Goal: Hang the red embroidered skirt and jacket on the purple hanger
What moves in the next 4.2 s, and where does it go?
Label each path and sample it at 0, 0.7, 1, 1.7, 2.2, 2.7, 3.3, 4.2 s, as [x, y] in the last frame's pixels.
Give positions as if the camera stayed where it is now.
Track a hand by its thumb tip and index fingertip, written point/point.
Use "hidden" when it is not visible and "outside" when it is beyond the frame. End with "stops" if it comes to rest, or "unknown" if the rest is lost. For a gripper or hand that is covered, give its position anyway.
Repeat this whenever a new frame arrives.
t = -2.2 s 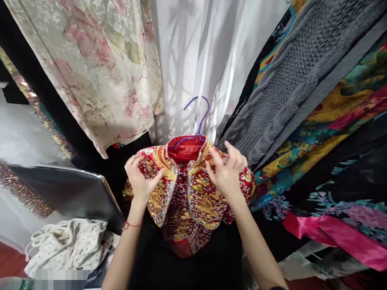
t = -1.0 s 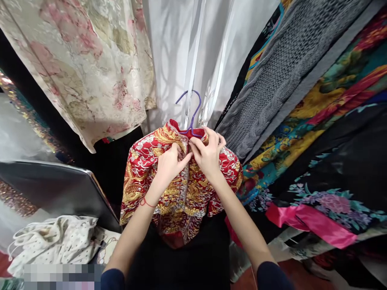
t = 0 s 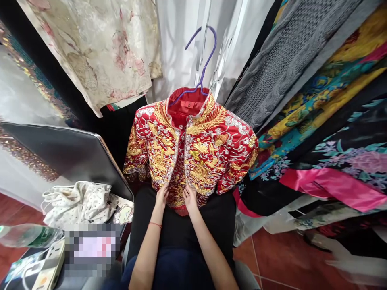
left hand: [166, 182]/[167, 182] [177, 193]/[175, 192] [179, 194]/[178, 192] [181, 189]/[181, 193] [182, 188]/[181, 193] [183, 188]/[181, 193] [183, 188]/[179, 194] [184, 180]/[180, 189]
right hand: [187, 186]/[189, 187] [182, 193]/[182, 194] [183, 193]/[185, 193] [184, 192]/[187, 187] [185, 192]/[188, 187] [186, 191]/[189, 186] [185, 187]/[189, 181] [185, 188]/[192, 181]

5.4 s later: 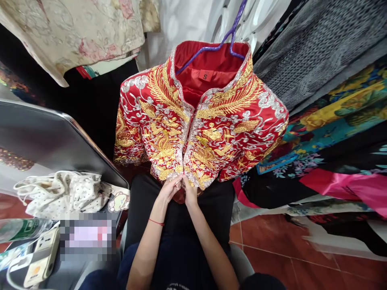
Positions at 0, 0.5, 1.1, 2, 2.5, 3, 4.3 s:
left hand: [183, 175]/[177, 183] [179, 177]/[179, 172] [180, 182]/[181, 179] [178, 181]/[176, 178] [179, 181]/[175, 179] [178, 181]/[174, 175] [182, 159]/[181, 158]
right hand: [183, 176]/[183, 173] [180, 188]/[180, 207] [182, 180]/[182, 183] [177, 181]/[177, 183] [179, 176]/[179, 179] [182, 161]/[181, 163] [183, 159]/[183, 161]

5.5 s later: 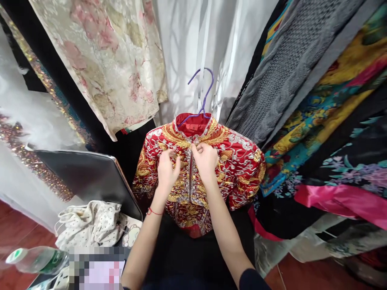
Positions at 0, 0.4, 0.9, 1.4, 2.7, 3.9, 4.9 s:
left hand: [179, 157]/[175, 150] [163, 131]/[164, 130] [169, 121]/[167, 129] [164, 134]/[162, 140] [167, 140]/[163, 148] [196, 187]/[192, 192] [184, 194]/[180, 209]
right hand: [194, 144]/[195, 153] [216, 137]/[223, 129] [237, 132]/[235, 134] [234, 140]/[233, 143] [196, 151]/[199, 157] [195, 192]/[198, 199] [189, 199]/[190, 204]

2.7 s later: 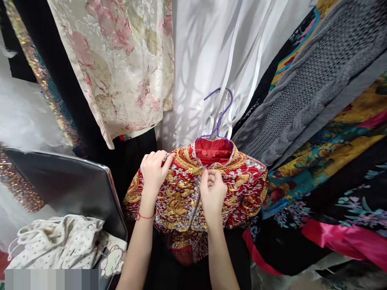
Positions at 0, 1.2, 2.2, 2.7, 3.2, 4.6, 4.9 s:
red embroidered jacket: [195, 189] [200, 183] [199, 183] [204, 189] [214, 190] [239, 284] outside
left hand: [173, 155]/[166, 163] [196, 208]/[190, 213] [182, 216]/[176, 233] [195, 187]/[185, 172] [180, 156]/[166, 139] outside/[250, 281] outside
right hand: [204, 170]/[205, 176] [194, 213]/[196, 222] [185, 220]/[186, 227] [227, 158]/[235, 149] [226, 159]/[229, 157] outside outside

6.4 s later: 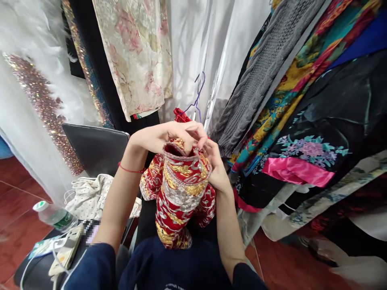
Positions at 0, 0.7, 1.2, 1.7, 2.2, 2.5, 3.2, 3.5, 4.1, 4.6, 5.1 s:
red embroidered jacket: [180, 192] [176, 175] [167, 167] [86, 126] [106, 147] [101, 152] [102, 143] stops
red embroidered skirt: [183, 118] [183, 118] [183, 118] [183, 118] [183, 118] [183, 118] [186, 141] [187, 122] [189, 124] [187, 132] [184, 126]
left hand: [185, 139]/[175, 133] [160, 167]/[170, 158] [146, 133]/[147, 131] [55, 119]/[59, 113] [79, 165]/[89, 161] [108, 129]/[113, 133] [169, 117]/[167, 125] [174, 127]/[173, 134] [177, 130]/[177, 134] [177, 133]/[177, 134] [175, 130]/[176, 133]
right hand: [195, 165]/[197, 142] [197, 140]/[202, 148] [171, 128]/[172, 124] [107, 125]/[97, 115] [120, 173]/[116, 172] [139, 160]/[137, 158] [195, 138]/[194, 140] [180, 137]/[181, 141] [194, 147]/[188, 145] [192, 160]/[188, 162] [181, 152]/[181, 153]

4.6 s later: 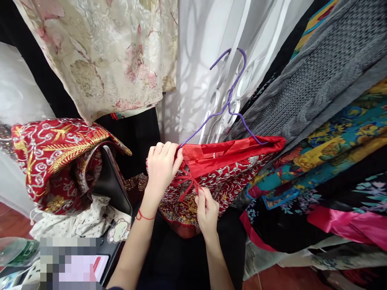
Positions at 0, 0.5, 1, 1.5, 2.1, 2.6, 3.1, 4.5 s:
left hand: [180, 151]/[180, 152] [177, 146]/[178, 148] [182, 161]/[178, 146] [180, 160]/[177, 144] [166, 166]/[175, 143] [163, 160]/[175, 142] [185, 147]/[175, 152] [176, 154]/[175, 145]
right hand: [200, 192]/[194, 192] [185, 179]/[184, 178] [222, 182]/[216, 190] [260, 188]/[252, 194] [205, 170]/[203, 179] [279, 182]/[268, 194] [181, 160]/[182, 163] [187, 183]/[189, 191]

